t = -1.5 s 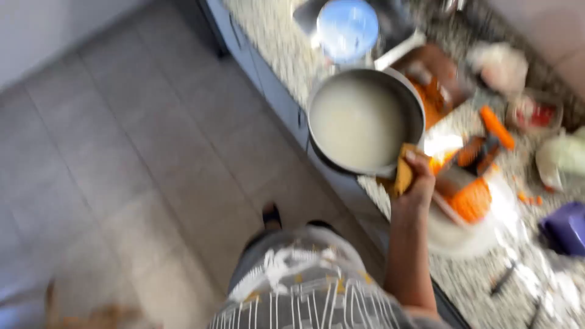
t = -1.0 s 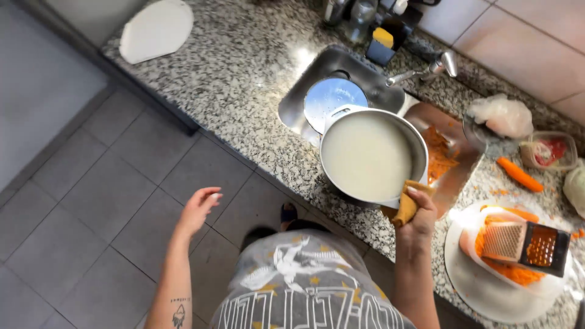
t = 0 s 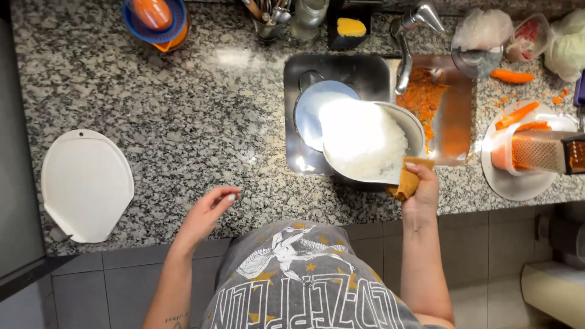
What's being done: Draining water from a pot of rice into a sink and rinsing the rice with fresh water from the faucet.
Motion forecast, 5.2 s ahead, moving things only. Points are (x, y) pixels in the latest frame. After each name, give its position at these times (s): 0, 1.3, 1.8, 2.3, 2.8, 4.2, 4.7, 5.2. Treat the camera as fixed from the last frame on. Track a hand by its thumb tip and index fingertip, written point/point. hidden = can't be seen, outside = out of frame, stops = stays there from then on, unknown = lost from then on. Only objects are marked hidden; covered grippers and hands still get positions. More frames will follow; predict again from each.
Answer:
metal cooking pot: (373, 146) (367, 117) (361, 105) (367, 105) (365, 138) (469, 114) (449, 128) (414, 134)
mustard yellow cloth: (409, 179) (412, 117) (389, 110) (387, 117) (410, 161) (488, 154) (479, 166) (452, 167)
chrome swivel faucet: (404, 58) (404, 58) (404, 58) (404, 58) (404, 58) (433, 50) (412, 55) (401, 62)
left hand: (233, 197)/(239, 191) (217, 224)/(226, 218) (215, 243)/(224, 237) (220, 253)/(226, 245) (223, 249)/(230, 238) (463, 97)/(451, 92) (427, 81)/(412, 84) (387, 116)/(396, 106)
right hand: (410, 170)/(419, 161) (389, 121)/(398, 117) (361, 137)/(368, 139) (357, 144)/(367, 145) (410, 144)/(417, 145) (495, 144)/(497, 139) (486, 156)/(489, 150) (456, 157)/(458, 151)

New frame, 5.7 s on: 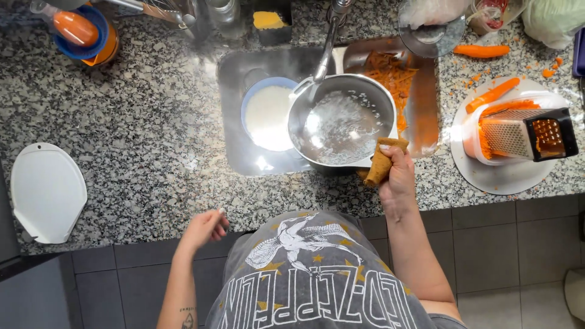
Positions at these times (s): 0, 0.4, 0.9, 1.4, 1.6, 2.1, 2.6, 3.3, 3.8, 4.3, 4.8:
metal cooking pot: (342, 122) (291, 126) (314, 102) (356, 81) (359, 79) (321, 103) (277, 104) (310, 103) (327, 127) (283, 129) (279, 109)
mustard yellow cloth: (383, 160) (350, 155) (365, 136) (392, 126) (393, 123) (370, 141) (338, 114) (362, 125) (372, 159) (320, 149) (307, 120)
chrome swivel faucet: (327, 49) (327, 49) (327, 49) (327, 49) (327, 49) (327, 49) (327, 49) (327, 49) (352, 55) (358, 48) (358, 48)
left hand: (220, 212)/(225, 225) (218, 204)/(224, 220) (217, 201)/(225, 217) (217, 201)/(225, 218) (216, 202)/(224, 219) (217, 201)/(225, 217) (220, 200)/(227, 215) (297, 90)/(296, 80) (321, 84)/(331, 73) (148, 207)/(159, 213) (158, 201)/(159, 206)
right hand: (385, 150)/(392, 144) (348, 145)/(346, 136) (360, 126)/(367, 113) (391, 115)/(402, 107) (392, 114)/(405, 108) (369, 131)/(373, 123) (332, 111)/(329, 94) (357, 119)/(361, 102) (369, 152)/(376, 138) (311, 142)/(327, 131) (302, 109)/(313, 106)

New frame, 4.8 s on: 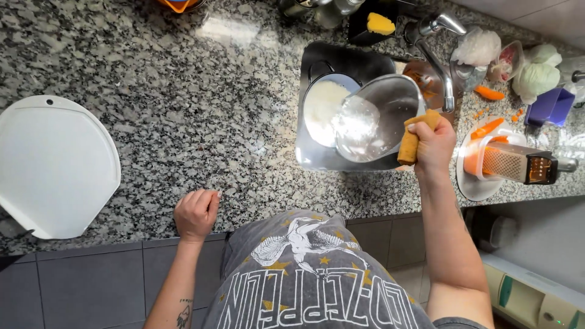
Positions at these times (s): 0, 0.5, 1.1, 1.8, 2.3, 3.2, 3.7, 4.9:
metal cooking pot: (381, 120) (396, 109) (377, 136) (433, 122) (416, 112) (421, 114) (415, 115) (410, 115)
mustard yellow cloth: (414, 137) (414, 121) (424, 168) (437, 173) (435, 155) (441, 152) (437, 153) (431, 152)
left hand: (218, 192)/(215, 198) (218, 194)/(215, 199) (217, 194)/(214, 201) (280, 191)/(281, 201) (423, 139)/(422, 140) (380, 136)/(381, 138) (392, 136)/(402, 133) (377, 137)/(377, 141)
right hand: (411, 127)/(425, 127) (383, 142)/(392, 143) (422, 159)/(428, 153) (442, 169)/(444, 150) (434, 151)/(440, 137) (441, 147)/(444, 137) (437, 147)/(440, 137) (432, 147)/(436, 136)

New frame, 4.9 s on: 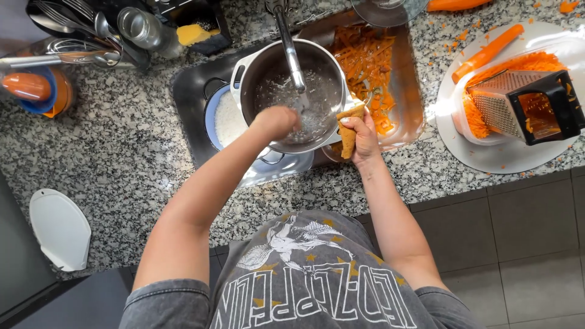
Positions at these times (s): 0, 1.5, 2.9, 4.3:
metal cooking pot: (292, 97) (296, 96) (280, 123) (191, 133)
mustard yellow cloth: (348, 129) (352, 131) (330, 161) (197, 144)
chrome swivel faucet: (290, 53) (290, 53) (223, 65) (158, 68)
left hand: (287, 129)/(292, 133) (282, 102)/(281, 101) (177, 110)/(192, 88) (113, 212)/(119, 203)
right hand: (342, 123)/(352, 105) (347, 120)/(354, 109) (319, 151)/(338, 133) (195, 129)/(191, 136)

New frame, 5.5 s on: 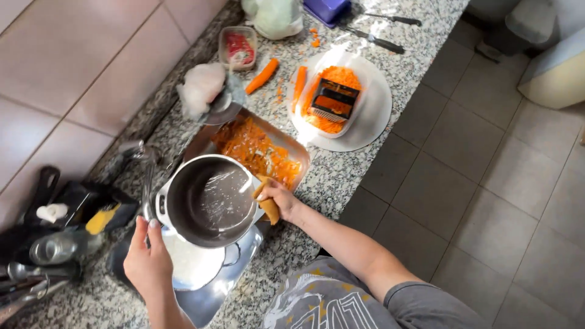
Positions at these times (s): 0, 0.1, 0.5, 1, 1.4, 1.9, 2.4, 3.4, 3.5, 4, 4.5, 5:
metal cooking pot: (210, 201) (212, 201) (212, 190) (206, 189) (207, 192) (210, 186) (168, 186) (216, 190) stops
chrome swivel faucet: (148, 187) (154, 185) (166, 180) stops
left hand: (154, 223)/(141, 217) (160, 215)/(149, 211) (145, 317)/(188, 282) outside outside unknown
right hand: (259, 200)/(258, 184) (259, 198)/(258, 180) (258, 188)/(256, 176) (250, 186)/(246, 174) (255, 187)/(254, 177) (272, 187)/(266, 178) (286, 163)/(279, 157) (257, 193)/(257, 184) (253, 194)/(255, 183) (256, 192)/(259, 184) stops

